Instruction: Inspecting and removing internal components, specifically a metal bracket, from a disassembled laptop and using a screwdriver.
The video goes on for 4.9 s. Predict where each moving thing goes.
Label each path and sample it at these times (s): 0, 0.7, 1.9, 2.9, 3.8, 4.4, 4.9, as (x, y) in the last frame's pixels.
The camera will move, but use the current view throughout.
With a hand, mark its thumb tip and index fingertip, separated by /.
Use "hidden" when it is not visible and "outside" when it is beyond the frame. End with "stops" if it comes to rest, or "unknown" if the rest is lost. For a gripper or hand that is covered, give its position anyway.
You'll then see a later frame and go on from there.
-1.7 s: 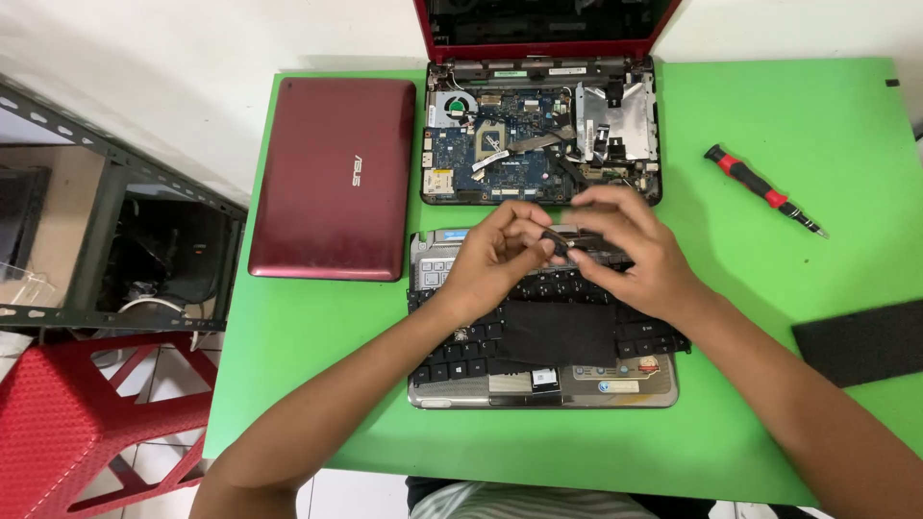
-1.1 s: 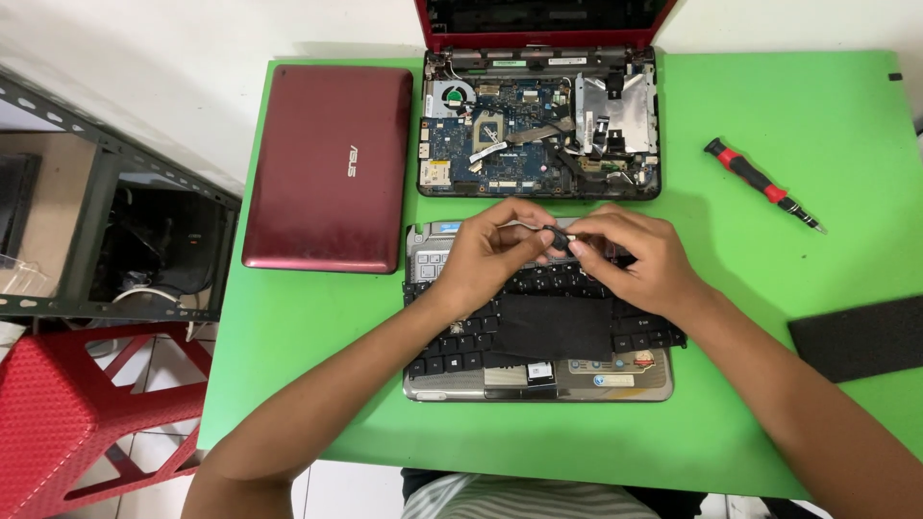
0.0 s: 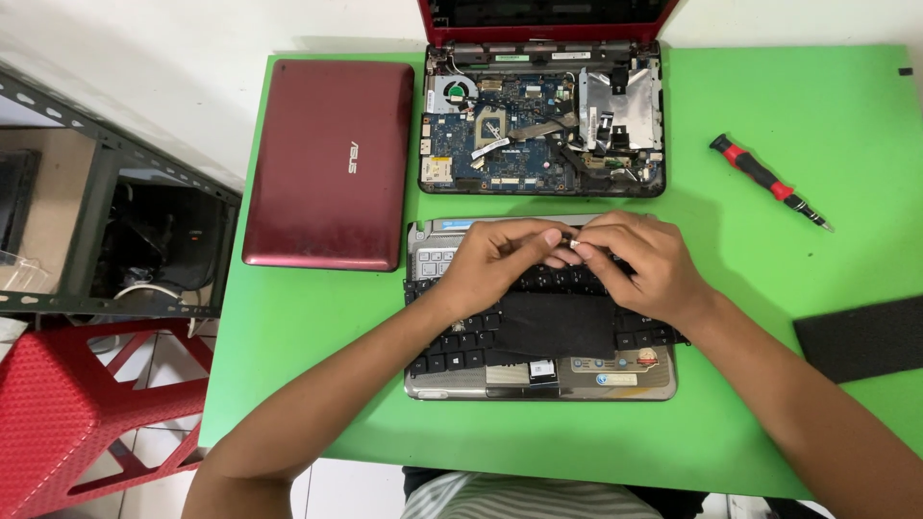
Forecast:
pair of small black speakers with thin wires: (568, 242) (568, 225) (575, 260) (572, 272) stops
left hand: (561, 238)/(580, 230) (518, 193)/(539, 170) (570, 275)/(572, 272) (570, 267)/(574, 261) (566, 257)/(568, 257) (570, 257)/(570, 247) (568, 256)/(569, 256)
right hand: (584, 242)/(574, 244) (606, 228)/(605, 221) (581, 266)/(585, 258) (577, 260)/(582, 258) (561, 263)/(564, 266) (573, 252)/(574, 251) (566, 262)/(570, 268)

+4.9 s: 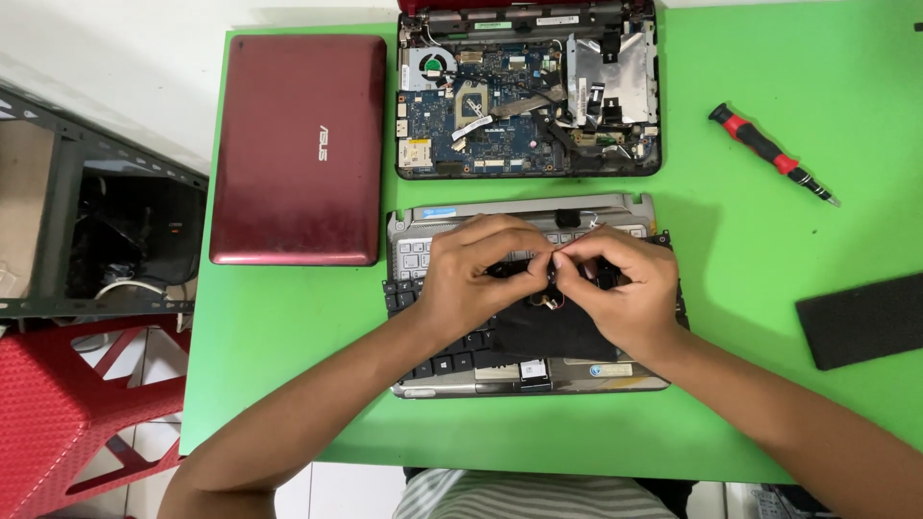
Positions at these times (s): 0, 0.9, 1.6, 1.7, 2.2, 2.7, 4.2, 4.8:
pair of small black speakers with thin wires: (554, 265) (555, 264) (553, 241) (552, 238) (542, 221) (552, 215) (543, 230) (551, 240)
left hand: (554, 246)/(556, 247) (554, 251)/(553, 242) (520, 231)/(523, 232) (511, 220)/(516, 220) (496, 199)/(501, 199) (501, 192)/(508, 183) (491, 184)/(500, 193) (530, 223)/(542, 221)
right hand: (553, 251)/(558, 258) (552, 254)/(561, 259) (582, 240)/(579, 240) (582, 238)/(579, 239) (599, 224)/(601, 223) (622, 210)/(621, 215) (587, 232)/(570, 252) (578, 229)/(554, 224)

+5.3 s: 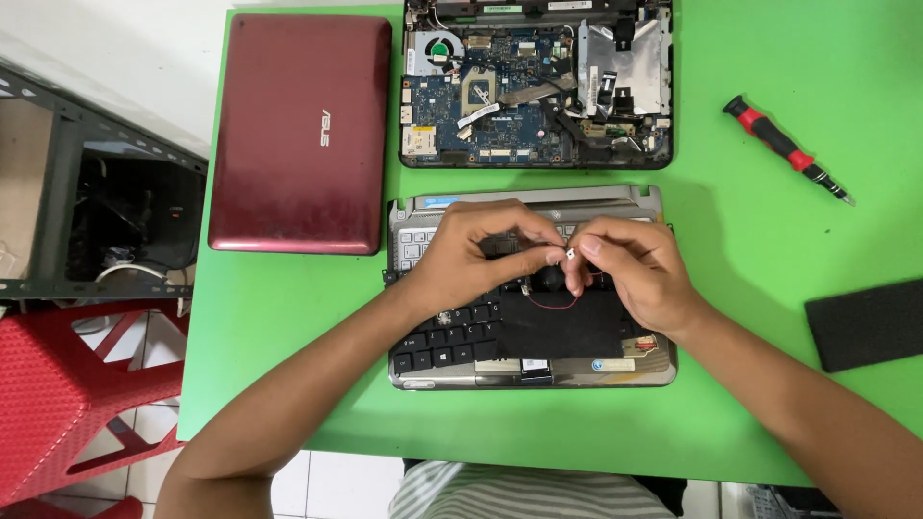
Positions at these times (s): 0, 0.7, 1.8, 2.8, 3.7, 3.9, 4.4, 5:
left hand: (561, 257)/(567, 242) (566, 277)/(570, 251) (553, 237)/(557, 228) (556, 239)/(560, 229) (550, 234)/(554, 219) (561, 245)/(560, 221) (555, 237)/(556, 233) (552, 238)/(559, 236)
right hand: (587, 244)/(568, 263) (586, 235)/(578, 253) (583, 238)/(571, 232) (585, 232)/(570, 233) (559, 245)/(560, 247) (567, 241)/(567, 237) (563, 240)/(558, 241) (564, 250)/(566, 199)

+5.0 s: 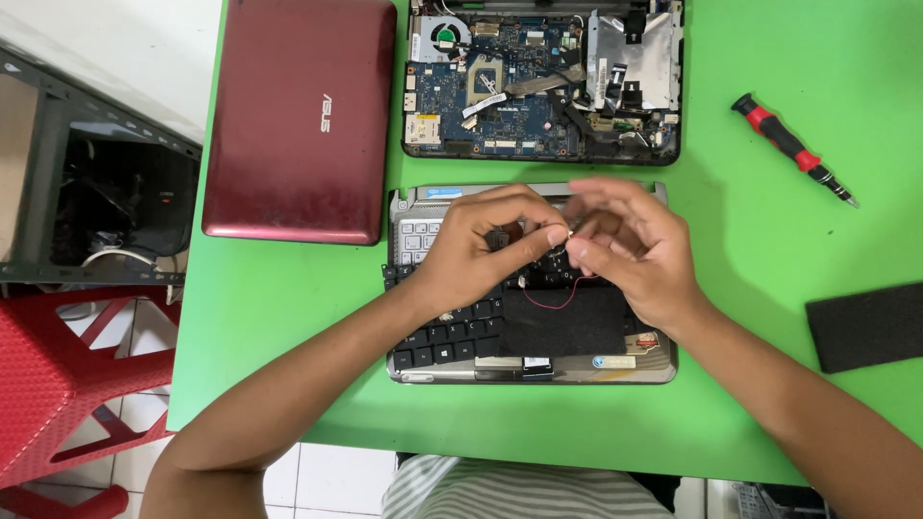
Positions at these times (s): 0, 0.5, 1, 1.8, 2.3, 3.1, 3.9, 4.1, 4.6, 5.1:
pair of small black speakers with thin wires: (562, 257) (562, 258) (558, 254) (566, 246) (568, 239) (561, 258) (556, 240) (554, 233) (570, 228) (580, 233)
left hand: (562, 231)/(570, 230) (561, 227)/(565, 226) (556, 225)/(563, 221) (565, 224)/(567, 228) (562, 232)/(563, 206) (577, 278)/(573, 206) (544, 233)/(568, 216) (541, 224)/(567, 206) (557, 232)/(561, 224) (561, 239)/(570, 231)
right hand: (572, 245)/(575, 193) (582, 236)/(573, 233) (579, 231)/(572, 232) (588, 232)/(578, 226) (578, 232)/(584, 220) (563, 241)/(574, 228) (580, 224)/(581, 218) (584, 225)/(584, 220) (587, 223)/(593, 218) (594, 224)/(591, 215)

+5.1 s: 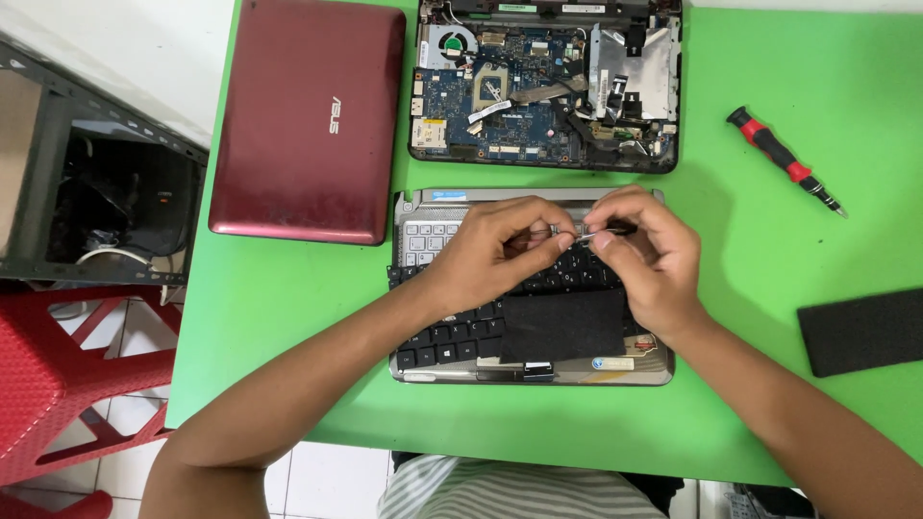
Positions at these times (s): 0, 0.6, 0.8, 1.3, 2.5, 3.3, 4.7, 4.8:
pair of small black speakers with thin wires: (581, 236) (615, 160) (575, 101) outside (551, 6) (547, 6) outside outside
left hand: (563, 242)/(572, 234) (504, 190)/(529, 187) (469, 105)/(485, 99) outside (436, 23)/outside (427, 9)/outside outside outside
right hand: (595, 228)/(592, 220) (724, 127)/(741, 117) (689, 103)/(699, 78) outside (659, 11)/outside (654, 13)/outside outside outside

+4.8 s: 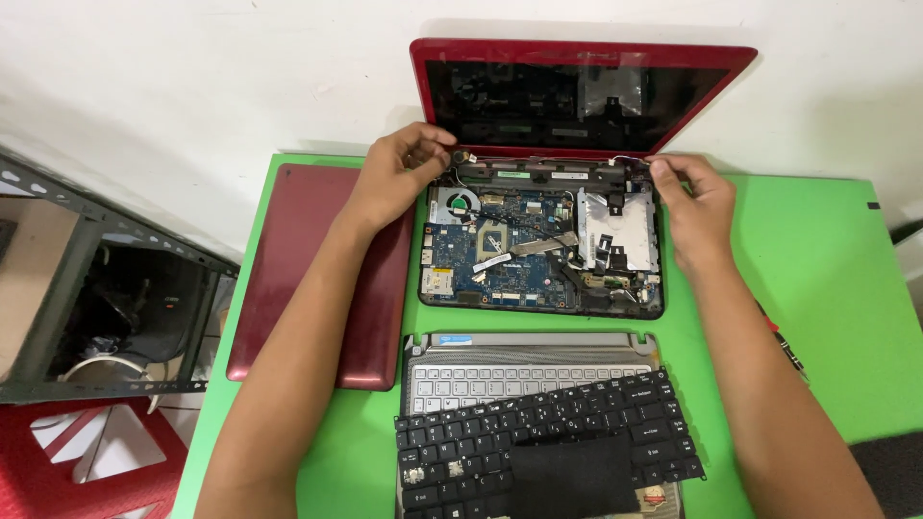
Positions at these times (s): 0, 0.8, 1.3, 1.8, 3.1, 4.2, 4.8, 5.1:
pair of small black speakers with thin wires: (548, 160) (543, 177) (542, 176) (543, 172) (539, 230) (566, 387) (565, 396) (560, 387)
left hand: (445, 163)/(455, 143) (441, 180)/(454, 168) (440, 178)/(448, 165) (438, 171)/(445, 156) (441, 183)/(446, 176) (518, 365)/(530, 356) (526, 374)/(541, 361) (537, 387)/(550, 362)
right hand: (657, 162)/(654, 156) (638, 192)/(641, 175) (636, 193)/(637, 175) (635, 192)/(640, 172) (637, 217)/(639, 200) (616, 364)/(593, 348) (593, 387)/(592, 352) (586, 391)/(583, 361)

